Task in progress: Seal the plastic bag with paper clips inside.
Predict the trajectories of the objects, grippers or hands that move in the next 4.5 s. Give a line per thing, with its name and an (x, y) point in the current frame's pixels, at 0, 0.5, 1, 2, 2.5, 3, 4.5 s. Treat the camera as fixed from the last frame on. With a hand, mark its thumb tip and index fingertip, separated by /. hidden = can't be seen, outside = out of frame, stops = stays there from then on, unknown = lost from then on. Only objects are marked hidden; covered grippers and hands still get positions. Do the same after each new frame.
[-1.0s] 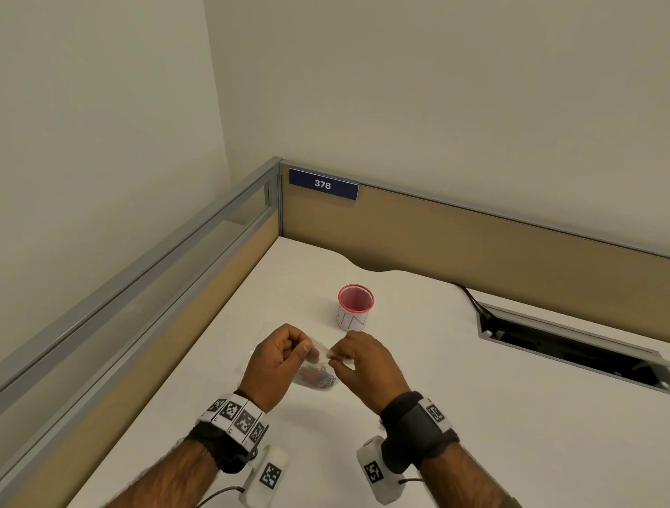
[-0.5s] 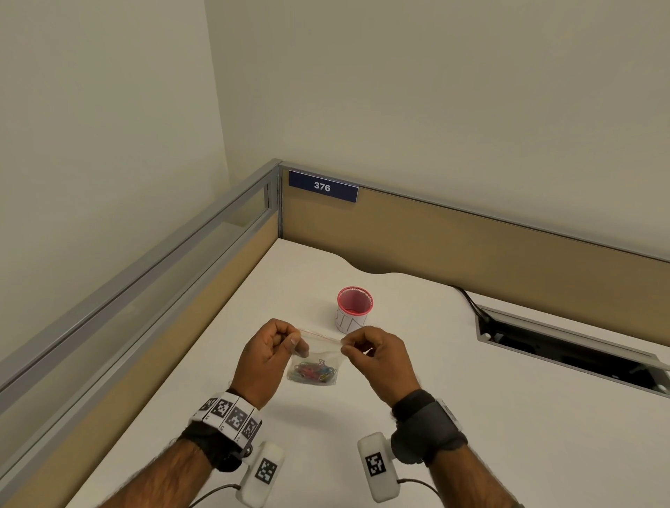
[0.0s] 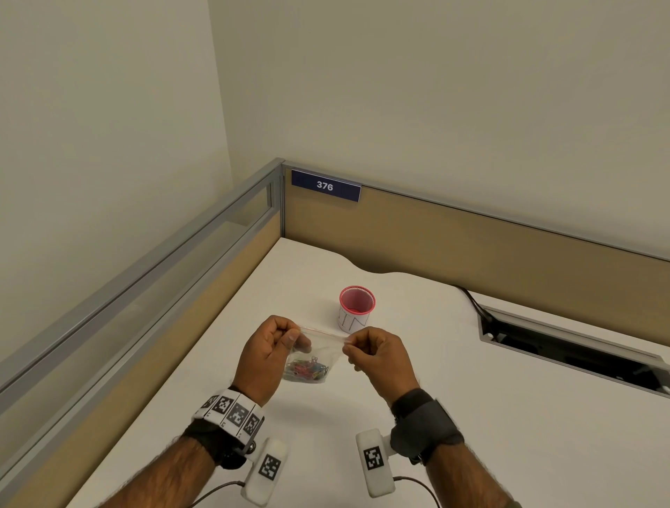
clear plastic bag of colored paper clips: (310, 360) (323, 361) (328, 376) (327, 383) (323, 381) (328, 373) (318, 371)
left hand: (293, 331)/(296, 334) (311, 350)/(304, 330) (324, 351)/(324, 351) (326, 357)/(323, 358) (303, 359)/(304, 358) (295, 349)/(293, 351) (308, 348)/(309, 333)
right hand: (347, 346)/(346, 345) (345, 344)/(345, 347) (342, 349)/(341, 351) (334, 355)/(338, 360) (340, 359)/(344, 363) (355, 354)/(357, 358) (322, 375)/(330, 369)

